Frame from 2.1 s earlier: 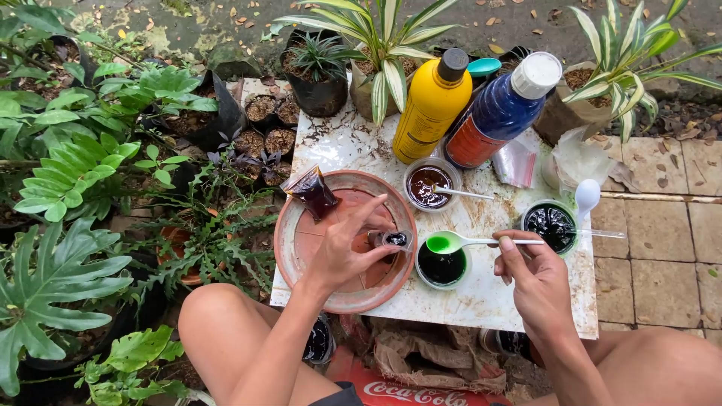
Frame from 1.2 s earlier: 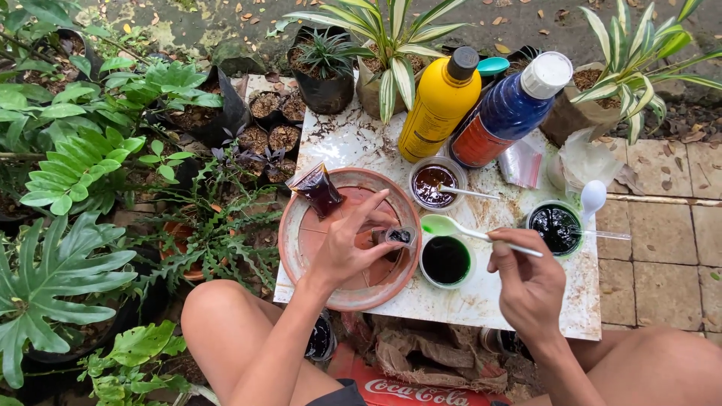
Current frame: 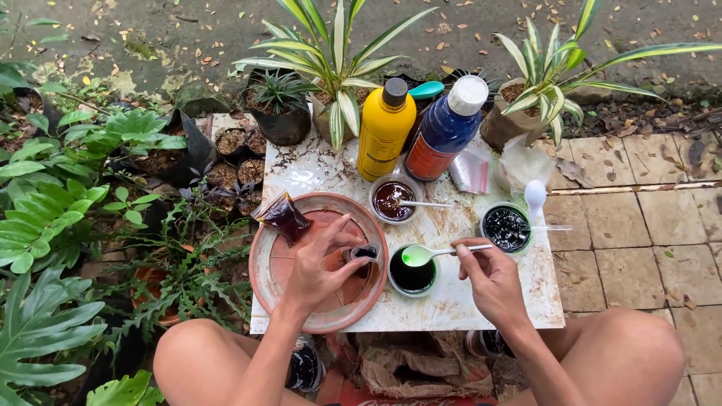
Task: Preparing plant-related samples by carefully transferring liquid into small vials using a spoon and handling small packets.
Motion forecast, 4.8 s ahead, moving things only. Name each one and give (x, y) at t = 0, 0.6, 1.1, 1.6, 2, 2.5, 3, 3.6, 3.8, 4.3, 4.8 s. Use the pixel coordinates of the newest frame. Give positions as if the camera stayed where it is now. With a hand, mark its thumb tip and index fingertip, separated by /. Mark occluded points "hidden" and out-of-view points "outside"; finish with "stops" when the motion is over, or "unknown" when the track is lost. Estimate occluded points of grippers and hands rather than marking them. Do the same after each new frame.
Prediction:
green-stained white plastic spoon: (442, 251) (442, 252) (435, 255) (437, 255) (441, 254) (431, 242) (407, 252) (435, 262) (433, 264) (436, 256) (447, 248)
right hand: (463, 251)/(452, 246) (464, 251)/(453, 246) (454, 252)/(444, 248) (453, 252)/(442, 247) (463, 249)/(452, 245) (455, 243)/(447, 237) (428, 266)/(419, 256) (455, 259)/(445, 253) (450, 258)/(440, 253) (455, 251)/(444, 246) (476, 245)/(465, 240)

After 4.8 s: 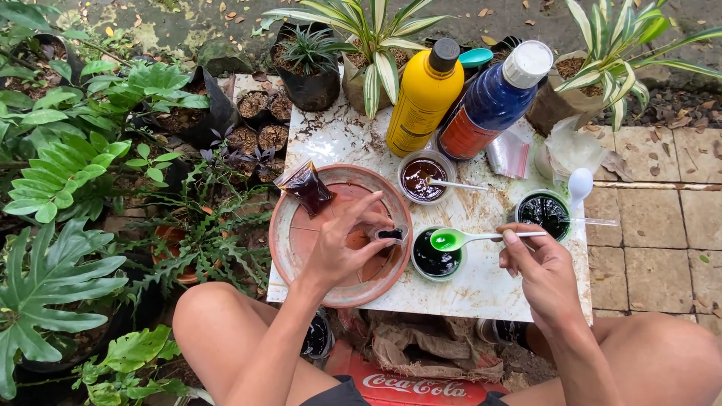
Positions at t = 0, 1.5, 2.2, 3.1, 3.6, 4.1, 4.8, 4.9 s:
green-stained white plastic spoon: (478, 237) (479, 236) (472, 252) (487, 253) stops
right hand: (511, 237)/(499, 230) (504, 238)/(496, 228) (474, 252)/(493, 238) (400, 247)/(405, 241) (405, 245)/(404, 243) (408, 243)/(408, 240) (408, 246)/(407, 229) (407, 246)/(403, 233)

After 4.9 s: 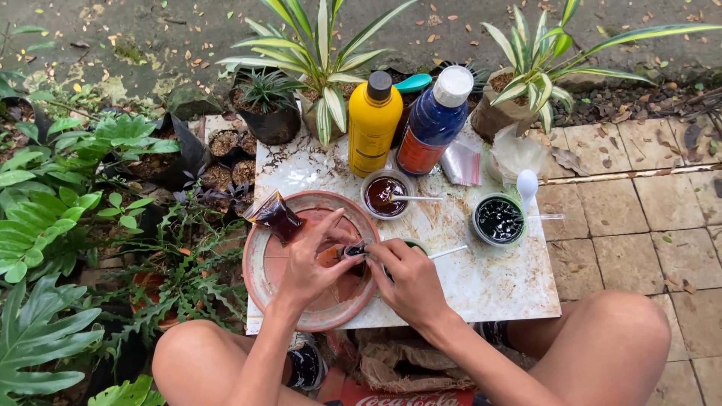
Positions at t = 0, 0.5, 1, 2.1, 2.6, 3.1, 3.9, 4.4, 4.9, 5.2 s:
left hand: (359, 256)/(342, 208) (361, 266)/(344, 210) (345, 251)/(354, 239) (330, 251)/(330, 228) (335, 254)/(328, 226) (335, 256)/(337, 253) (337, 261)/(340, 259) (351, 256)/(355, 255) (367, 278)/(357, 252) (372, 269)/(350, 234)

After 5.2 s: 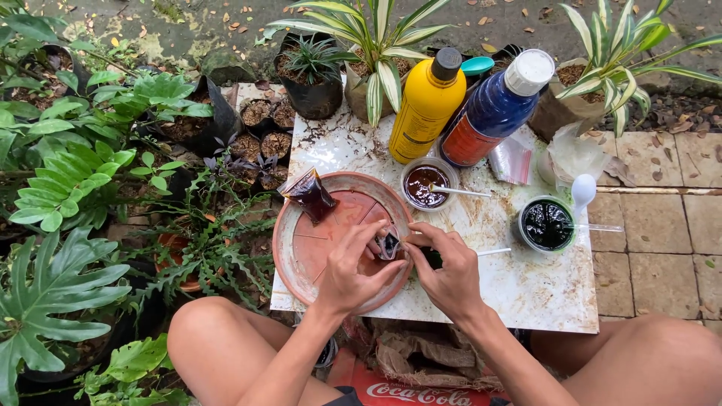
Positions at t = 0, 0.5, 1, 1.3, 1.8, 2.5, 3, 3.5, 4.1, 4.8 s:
green-stained white plastic spoon: (483, 253) (483, 253) (483, 253) (483, 253) (483, 253) (462, 260) (468, 258) (461, 251) (475, 244) (475, 233)
left hand: (405, 260)/(386, 220) (394, 251)/(368, 214) (389, 249)/(365, 213) (390, 250)/(366, 212) (391, 252)/(362, 210) (393, 256)/(365, 212) (393, 253)/(367, 211) stops
right hand: (407, 244)/(409, 226) (406, 246)/(399, 238) (403, 250)/(398, 233) (405, 245)/(393, 239) (411, 245)/(397, 234) (478, 247)/(480, 235) (475, 253)/(486, 250) (471, 242)/(471, 240) (497, 229)/(491, 232) (501, 219)/(496, 223)

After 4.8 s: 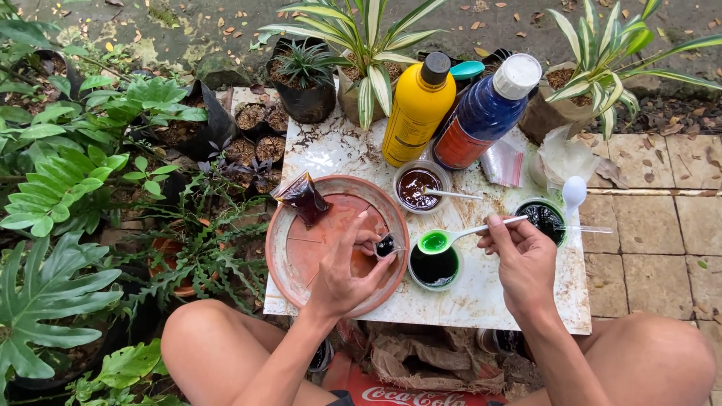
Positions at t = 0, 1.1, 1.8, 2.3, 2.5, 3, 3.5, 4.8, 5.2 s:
green-stained white plastic spoon: (467, 232) (421, 247) (474, 251) (462, 256) (462, 256) (459, 258) (465, 258) (459, 260) (462, 252)
right hand: (493, 218)/(488, 223) (430, 249)/(432, 242) (485, 241)/(484, 239) (468, 246)/(466, 244) (466, 250)/(464, 246) (459, 257)/(457, 253) (467, 258)/(465, 251) (468, 255)/(467, 247) (476, 251)/(475, 244)

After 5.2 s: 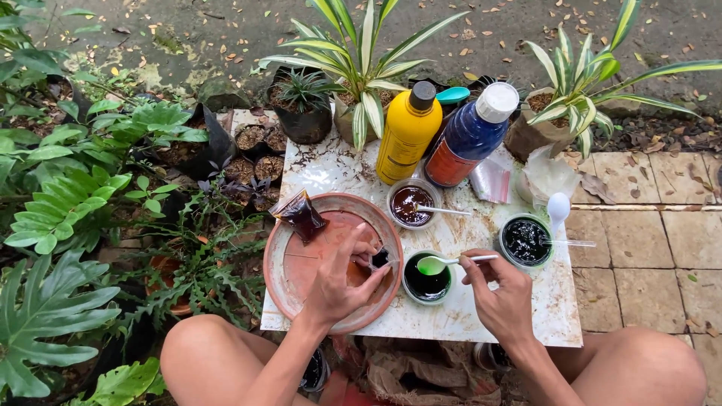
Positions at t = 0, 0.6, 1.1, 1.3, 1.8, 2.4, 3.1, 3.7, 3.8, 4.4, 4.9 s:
green-stained white plastic spoon: (453, 261) (451, 260) (455, 259) (461, 257) (451, 245) (423, 253) (455, 260) (454, 259) (456, 258) (460, 254) (442, 236)
left hand: (385, 268)/(363, 223) (385, 269)/(364, 225) (388, 268)/(367, 225) (386, 272)/(365, 226) (385, 268)/(361, 222) (382, 266)/(353, 215) (373, 259)/(340, 211) (375, 257)/(347, 213) (376, 258)/(347, 213) (378, 262)/(348, 215) (379, 264)/(350, 214)
right hand: (467, 260)/(466, 253) (464, 255)/(462, 252) (469, 252)/(466, 249) (480, 254)/(477, 252) (471, 243)/(468, 239) (432, 263)/(432, 249) (468, 259)/(465, 253) (463, 254)/(461, 251) (464, 254)/(462, 251) (477, 252)/(474, 247) (460, 235)/(456, 229)

